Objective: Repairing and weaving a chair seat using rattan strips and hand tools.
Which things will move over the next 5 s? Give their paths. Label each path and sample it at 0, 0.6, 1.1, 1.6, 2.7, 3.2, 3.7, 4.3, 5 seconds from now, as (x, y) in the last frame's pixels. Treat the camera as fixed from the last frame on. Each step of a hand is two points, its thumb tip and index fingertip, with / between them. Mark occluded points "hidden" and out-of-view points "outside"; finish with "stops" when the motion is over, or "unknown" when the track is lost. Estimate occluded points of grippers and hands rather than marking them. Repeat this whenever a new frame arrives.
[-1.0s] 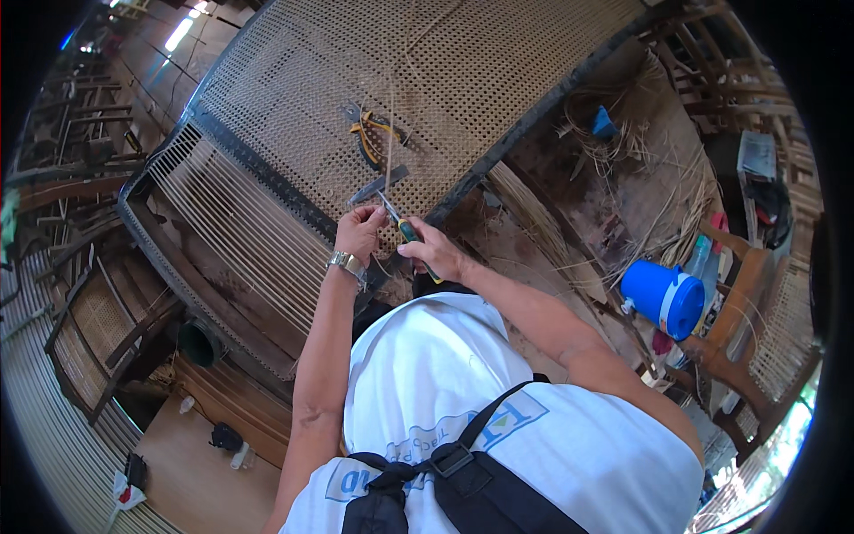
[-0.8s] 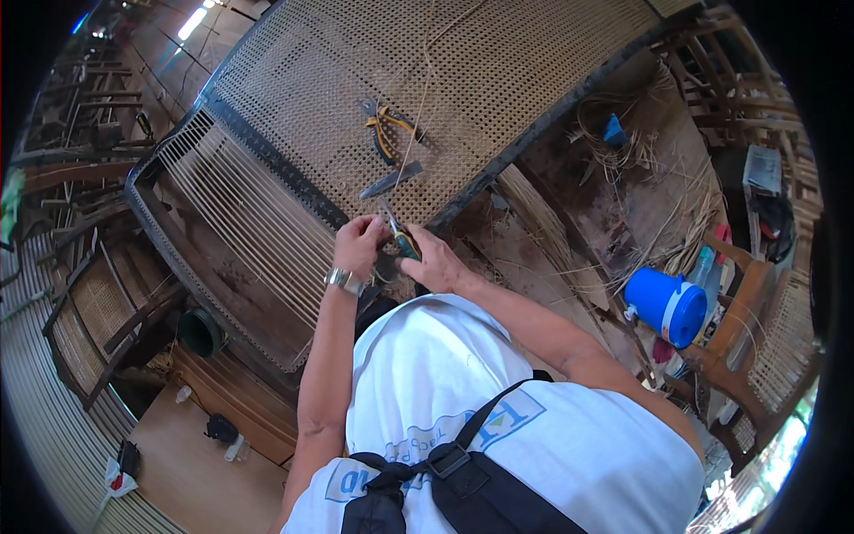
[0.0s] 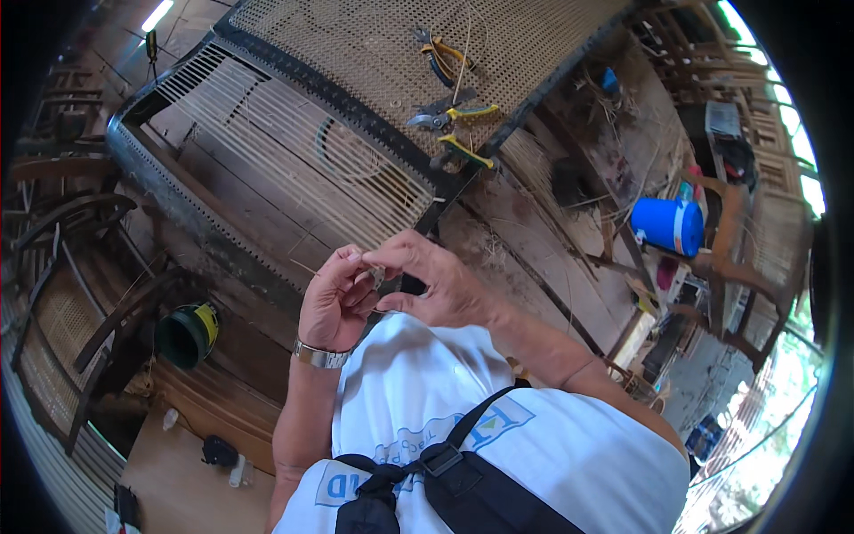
short rattan strip: (350, 278) (299, 301) (207, 272) (181, 203) (167, 118) (206, 101) (191, 79) (179, 78) (181, 78)
long rattan strip: hidden hidden (205, 94) (205, 94) (205, 94) (191, 74) (156, 94) (152, 106) (143, 84)
left hand: (350, 257)/(352, 260) (282, 281)/(298, 292) (172, 224)/(194, 233) (161, 187)/(174, 177) (137, 112)/(143, 112) (151, 70)/(152, 69) (126, 70)/(126, 78) (117, 107)/(119, 109) (123, 90)/(132, 92)
right hand: (387, 301)/(374, 252) (325, 276)/(313, 273) (235, 277)/(228, 274) (193, 217)/(194, 220) (154, 118)/(157, 127) (180, 101)/(180, 110) (176, 81)/(180, 91) (166, 82)/(168, 90) (160, 90)/(165, 97)

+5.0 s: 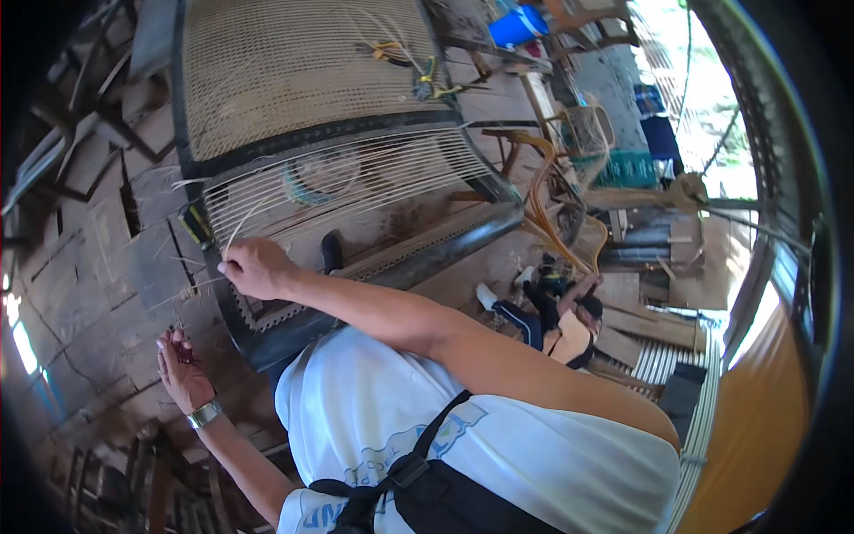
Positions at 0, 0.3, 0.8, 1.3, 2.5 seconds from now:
short rattan strip: (236, 231) (327, 159) (341, 195) (388, 204) (359, 228)
long rattan strip: (198, 287) (222, 161) (222, 161) (222, 161) (218, 177)
left hand: (160, 337)/(170, 327) (202, 312)/(204, 306) (257, 284)/(244, 274) (318, 253)/(317, 249) (346, 255)/(344, 251)
right hand: (226, 265)/(236, 265) (283, 199)/(286, 210) (305, 242)/(306, 251) (370, 268)/(360, 272) (230, 159)/(234, 155)

